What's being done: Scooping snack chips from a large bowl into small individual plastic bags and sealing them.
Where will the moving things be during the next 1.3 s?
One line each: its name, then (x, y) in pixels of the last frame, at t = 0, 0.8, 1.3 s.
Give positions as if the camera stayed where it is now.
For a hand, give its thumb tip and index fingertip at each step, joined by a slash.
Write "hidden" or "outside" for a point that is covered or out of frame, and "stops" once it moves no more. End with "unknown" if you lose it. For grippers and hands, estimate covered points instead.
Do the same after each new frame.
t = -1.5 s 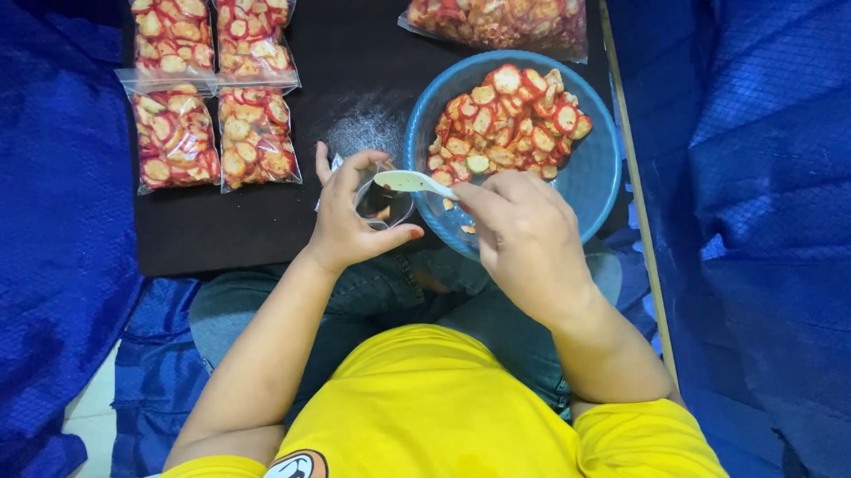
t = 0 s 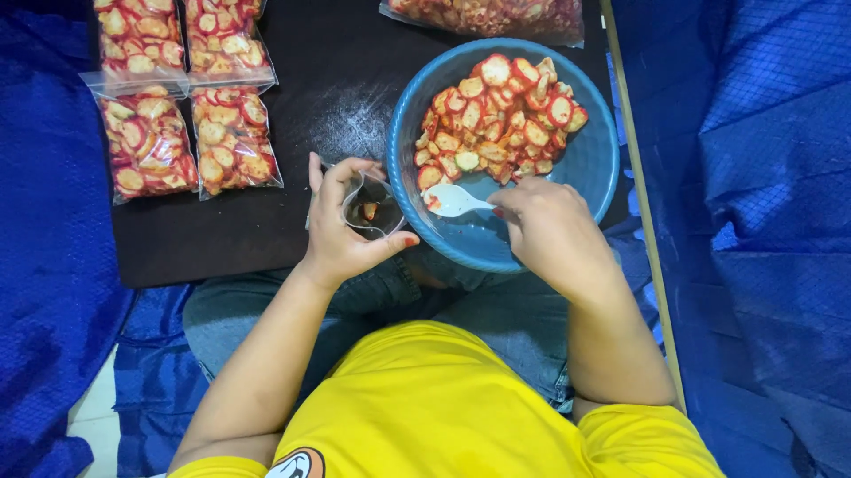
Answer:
left hand: (422, 243)/(369, 164) (424, 255)/(369, 177) (432, 257)/(374, 165)

